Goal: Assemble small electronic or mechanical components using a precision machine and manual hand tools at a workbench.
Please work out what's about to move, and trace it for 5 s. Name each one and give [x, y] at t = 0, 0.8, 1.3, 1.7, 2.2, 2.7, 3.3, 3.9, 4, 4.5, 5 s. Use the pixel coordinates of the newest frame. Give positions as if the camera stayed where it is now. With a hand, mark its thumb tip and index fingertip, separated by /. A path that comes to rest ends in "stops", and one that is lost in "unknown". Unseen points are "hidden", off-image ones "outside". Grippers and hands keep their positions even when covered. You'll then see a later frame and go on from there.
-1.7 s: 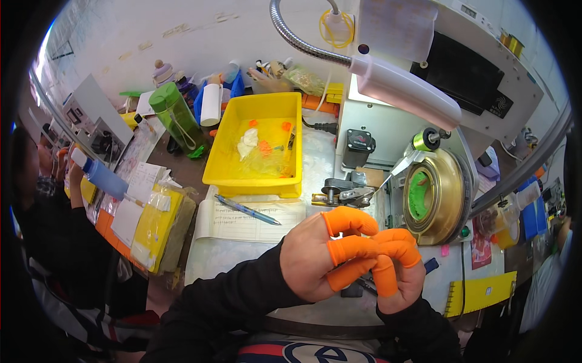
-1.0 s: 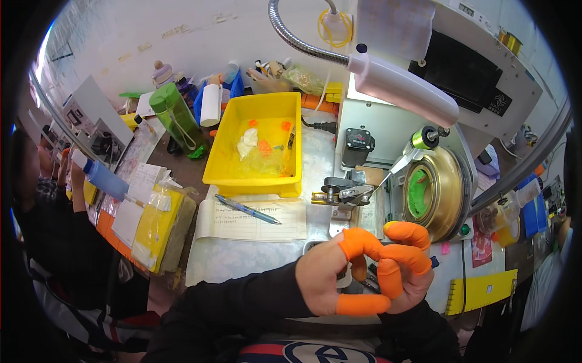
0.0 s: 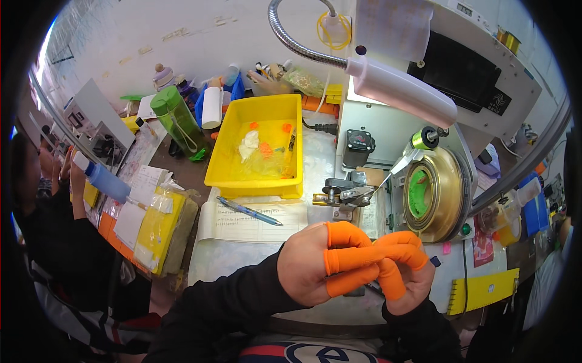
thin clear fishing line: [377, 257] [378, 249] [369, 179] [376, 191] [362, 146] [380, 195] [371, 196] stops
left hand: [365, 277]/[379, 256] [357, 264]/[378, 258] [359, 177]/[358, 163] [366, 184]/[368, 174] [356, 157]/[355, 143] [374, 199]/[375, 188] [360, 194]/[368, 178] [358, 196]/[368, 183] [357, 197]/[368, 183] [361, 197]/[372, 188] [352, 195]/[367, 191]
right hand: [375, 266]/[377, 254] [375, 263]/[374, 257] [370, 199]/[366, 185] [378, 228]/[379, 219] [345, 277]/[355, 238] [382, 207]/[378, 206] [377, 202]/[376, 206] [369, 203]/[372, 204] [366, 203]/[370, 204] [364, 205]/[369, 203] [372, 201]/[369, 200]

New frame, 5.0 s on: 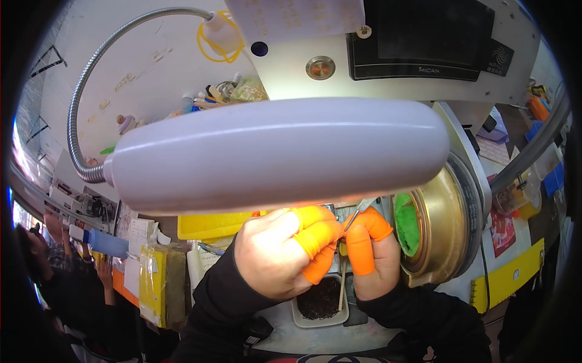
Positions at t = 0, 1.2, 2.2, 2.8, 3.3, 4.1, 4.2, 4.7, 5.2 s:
thin clear fishing line: [343, 235] [348, 233] [366, 326] [420, 320] [518, 304] [506, 294] [504, 296] [507, 294] [524, 293]
left hand: [316, 238]/[331, 232] [323, 238]/[335, 230] [306, 251]/[291, 225] [313, 252]/[295, 245] [427, 340]/[457, 323] [462, 330]/[478, 296] [459, 333]/[473, 299] [457, 334]/[474, 300] [455, 330]/[466, 306]
right hand: [346, 236]/[343, 234] [346, 249]/[353, 213] [372, 335]/[377, 320] [420, 322]/[422, 324] [514, 309]/[520, 303] [503, 299]/[506, 296] [502, 301]/[505, 299] [504, 300]/[507, 298] [520, 298]/[524, 295]

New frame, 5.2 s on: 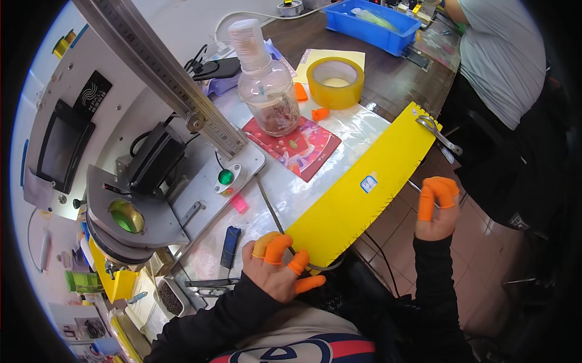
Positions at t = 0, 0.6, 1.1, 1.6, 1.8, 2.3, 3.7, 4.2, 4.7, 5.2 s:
thin clear fishing line: [425, 183] [357, 285] [137, 138] hidden hidden hidden [175, 183] [146, 216] [124, 245] [109, 269]
left hand: [319, 282]/[304, 255] [290, 305]/[276, 288] outside unknown
right hand: [422, 192]/[425, 186] [358, 290]/[358, 283] [229, 348]/[220, 349] unknown

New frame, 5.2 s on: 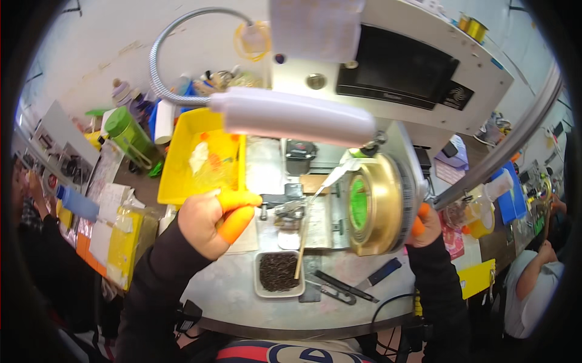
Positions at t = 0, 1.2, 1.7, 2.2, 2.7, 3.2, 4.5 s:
left hand: [251, 213]/[260, 204] [246, 203]/[248, 198] [206, 213]/[208, 192] unknown
right hand: [405, 212]/[400, 201] [408, 209]/[403, 195] [399, 252]/[399, 233] outside/[442, 273] [495, 315]/[504, 269] [483, 300]/[473, 268] [442, 299]/[432, 267]

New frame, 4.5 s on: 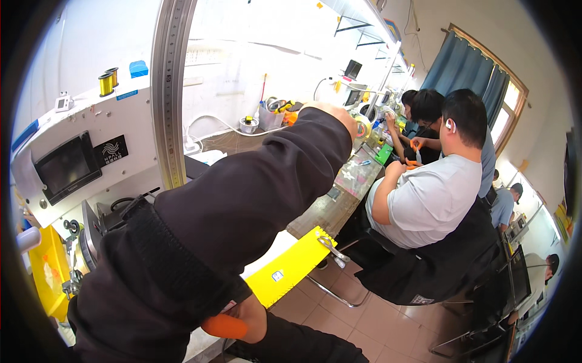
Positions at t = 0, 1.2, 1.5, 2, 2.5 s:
left hand: [334, 133]/[329, 133] [355, 101]/[349, 96] [398, 107]/[386, 97] [335, 150]/[325, 140] [323, 142]/[310, 132]
right hand: [210, 312]/[195, 286] [221, 328]/[201, 286] outside/[243, 338] [291, 355]/[273, 319] [332, 353]/[321, 308]

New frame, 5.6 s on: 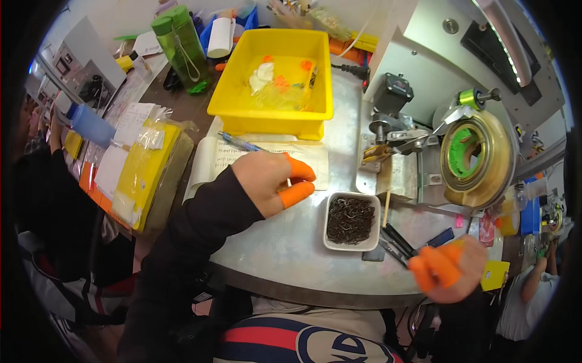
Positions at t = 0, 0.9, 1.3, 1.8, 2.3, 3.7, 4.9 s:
left hand: [302, 193]/[303, 181] [349, 169]/[361, 147] [393, 93]/[382, 46] [373, 127]/[378, 99] [320, 111]/[325, 85] unknown
right hand: [431, 257]/[444, 253] [397, 268]/[415, 259] [423, 260]/[441, 213] [411, 178]/[427, 143] [378, 134]/[382, 109] outside/[451, 225] outside

